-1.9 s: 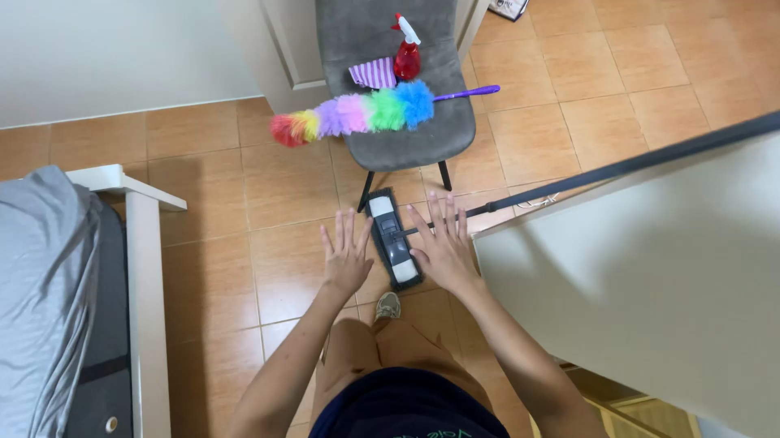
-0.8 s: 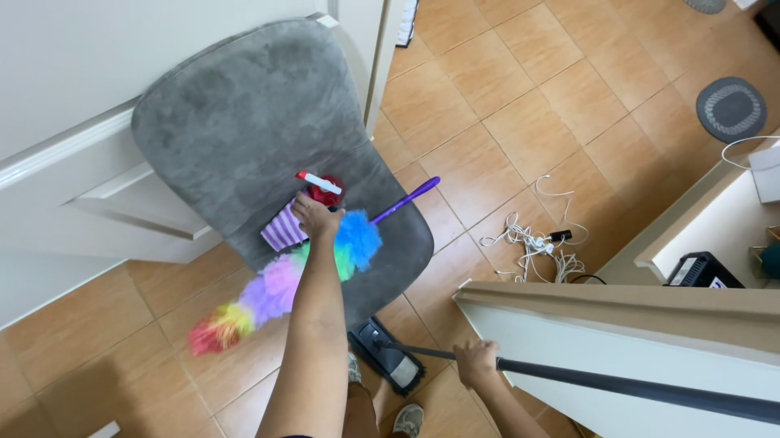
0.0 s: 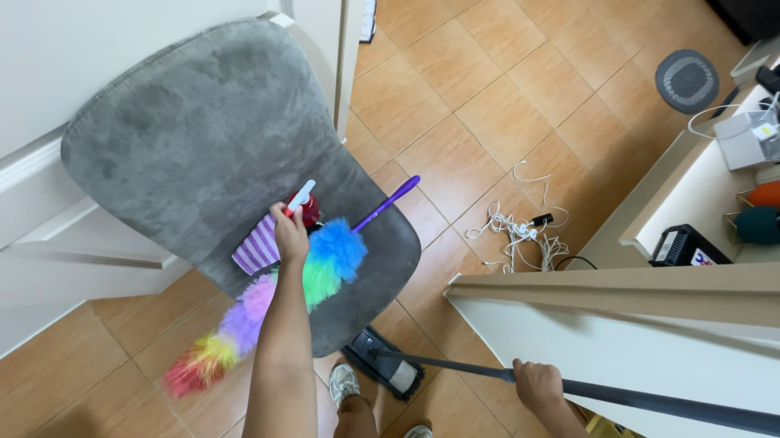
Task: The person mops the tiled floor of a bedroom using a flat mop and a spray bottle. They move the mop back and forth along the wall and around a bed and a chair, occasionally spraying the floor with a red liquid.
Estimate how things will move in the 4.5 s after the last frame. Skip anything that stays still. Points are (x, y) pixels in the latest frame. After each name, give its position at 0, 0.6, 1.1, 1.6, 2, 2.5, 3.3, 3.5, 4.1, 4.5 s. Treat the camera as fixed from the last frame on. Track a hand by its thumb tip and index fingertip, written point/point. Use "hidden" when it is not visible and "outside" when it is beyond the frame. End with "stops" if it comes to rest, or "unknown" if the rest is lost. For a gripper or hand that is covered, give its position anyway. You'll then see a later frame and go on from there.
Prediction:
gray flat mop: (384, 361) (371, 398) (346, 389) outside outside outside outside outside outside outside
red spray bottle: (302, 207) outside outside outside outside hidden hidden hidden hidden hidden
left hand: (297, 207)/(282, 205) (296, 371)/(229, 362) outside outside outside outside outside outside outside outside
right hand: (525, 379)/(525, 376) (536, 383)/(542, 385) (522, 381)/(528, 368) (507, 427)/(506, 415) outside outside outside outside outside outside

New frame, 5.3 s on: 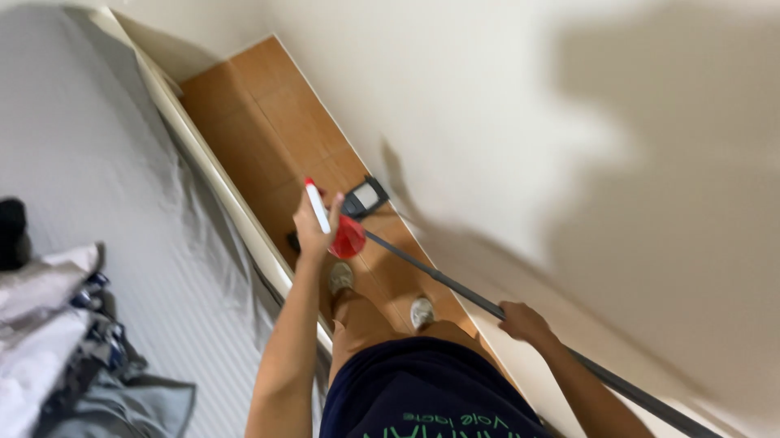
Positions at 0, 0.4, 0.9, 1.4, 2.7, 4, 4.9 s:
gray flat mop: (346, 211) (329, 165) (267, 69) (285, 79) (313, 123) (312, 112) (321, 121)
red spray bottle: (338, 229) (317, 216) (298, 179) (308, 176) (319, 175) (327, 194) (326, 153)
left hand: (342, 195)/(322, 193) (330, 183)/(313, 178) (309, 141)/(291, 138) (320, 128)/(303, 141) (325, 127)/(304, 134) (331, 138)/(315, 149) (329, 115)/(318, 121)
right hand: (499, 324)/(501, 316) (460, 304)/(464, 296) (366, 194)/(375, 190) (395, 217)/(394, 209) (415, 266)/(418, 260) (417, 249)/(419, 244) (428, 278)/(433, 267)

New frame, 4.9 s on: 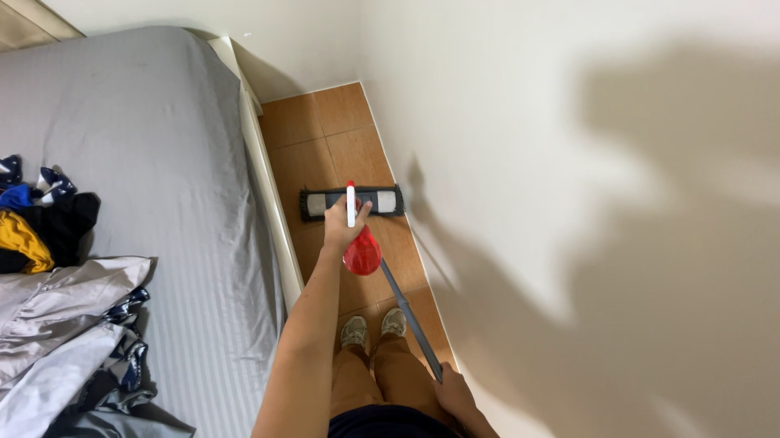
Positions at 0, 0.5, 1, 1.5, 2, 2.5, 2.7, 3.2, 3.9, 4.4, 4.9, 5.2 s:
gray flat mop: (360, 200) (355, 202) (353, 201) (354, 197) (351, 204) (346, 181) (318, 125) (315, 108) (300, 65) (304, 111) (300, 110) (298, 110)
red spray bottle: (360, 240) (364, 246) (371, 254) (361, 266) (336, 293) (333, 310) (325, 307) (312, 299) (307, 271) (311, 276) (316, 280) (316, 280)
left hand: (371, 207)/(359, 208) (377, 214)/(369, 207) (383, 194)/(372, 208) (364, 206)/(352, 224) (333, 234)/(325, 247) (332, 247)/(327, 260) (331, 252)/(325, 260) (318, 254)/(312, 257) (307, 231)/(306, 232) (309, 235)/(309, 234) (318, 241)/(318, 239) (317, 241)/(316, 240)
right hand: (434, 379)/(441, 368) (439, 386)/(445, 378) (438, 386)/(444, 377) (437, 384)/(442, 376) (445, 392)/(449, 376) (459, 383)/(465, 373) (423, 271)/(432, 271) (416, 254)/(422, 252) (390, 190)/(399, 188) (418, 248)/(422, 245) unknown

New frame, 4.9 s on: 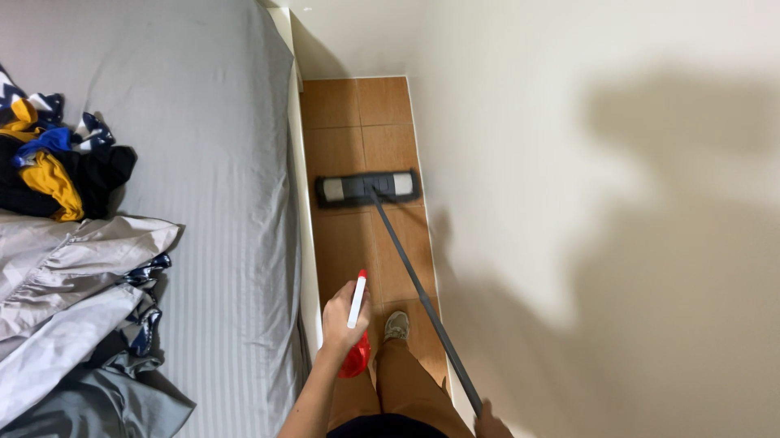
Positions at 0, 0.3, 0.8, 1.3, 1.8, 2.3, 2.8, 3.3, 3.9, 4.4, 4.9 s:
gray flat mop: (353, 124) (351, 123) (345, 117) (374, 200) (366, 102) (363, 89) (361, 109) (349, 119) (367, 124) (364, 132) (370, 168)
red spray bottle: (356, 341) (357, 340) (349, 344) (360, 341) (346, 325) (348, 326) (348, 350) (357, 383) (353, 390) (353, 382) (352, 376)
left hand: (364, 296)/(363, 291) (363, 295)/(362, 292) (350, 295)/(349, 295) (363, 295)/(362, 290) (347, 279)/(346, 278) (344, 281)/(343, 279) (343, 300)/(341, 298) (348, 336)/(348, 334) (348, 342)/(347, 338) (349, 330)/(347, 326) (352, 324)/(351, 322)

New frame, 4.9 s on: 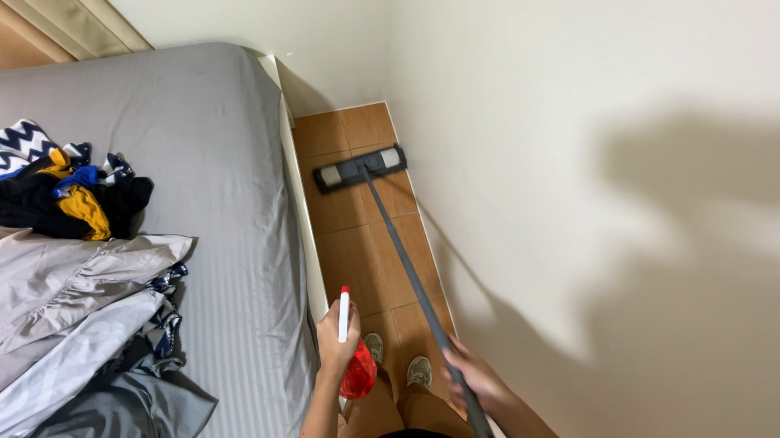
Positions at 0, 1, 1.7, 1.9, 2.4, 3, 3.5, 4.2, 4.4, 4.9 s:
gray flat mop: (361, 168) (351, 159) (399, 276) (399, 282) (407, 294) (416, 307) (411, 314) (398, 335) (400, 328) (404, 336)
red spray bottle: (356, 356) (348, 351) (394, 403) (384, 380) (362, 352) (385, 353) (376, 355) (371, 410) (370, 403) (387, 418)
left hand: (353, 308)/(352, 307) (349, 304)/(347, 301) (403, 349)/(402, 344) (390, 328)/(387, 323) (374, 295)/(359, 306) (389, 298)/(377, 307) (393, 308)/(386, 308) (388, 337)/(376, 343) (382, 336)/(370, 346) (403, 353)/(389, 361)
right hand: (447, 352)/(446, 333) (447, 311)/(444, 295) outside outside unknown

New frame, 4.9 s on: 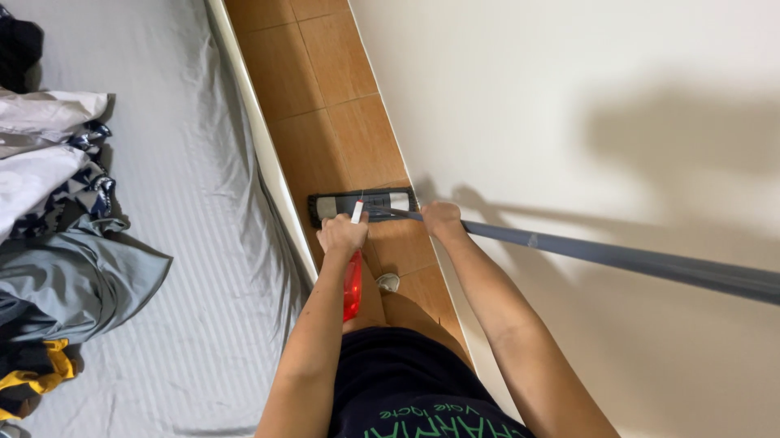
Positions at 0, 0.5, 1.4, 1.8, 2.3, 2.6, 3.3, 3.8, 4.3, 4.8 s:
gray flat mop: (367, 206) (365, 207) (357, 206) (359, 192) (333, 99) (323, 82) (374, 170) (333, 49) (320, 61) (338, 130)
red spray bottle: (352, 274) (337, 280) (335, 289) (325, 255) (302, 219) (312, 224) (335, 213) (314, 232) (346, 216) (348, 213)
left hand: (367, 213)/(353, 225) (332, 219)/(326, 237) (334, 227)/(324, 236) (323, 199)/(317, 209) (303, 172)/(300, 183) (314, 175)/(310, 184) (342, 166)/(336, 170) (312, 182)/(309, 191) (343, 173)/(336, 173) (351, 171)/(344, 170)
right hand: (433, 218)/(428, 217) (437, 237)/(431, 232) (443, 283)/(444, 284) (454, 302)/(460, 290) (403, 197)/(411, 196) (387, 172)/(390, 168) (473, 306)/(477, 301) (405, 155)/(410, 159) (407, 166)/(411, 163) (444, 244)/(447, 237)

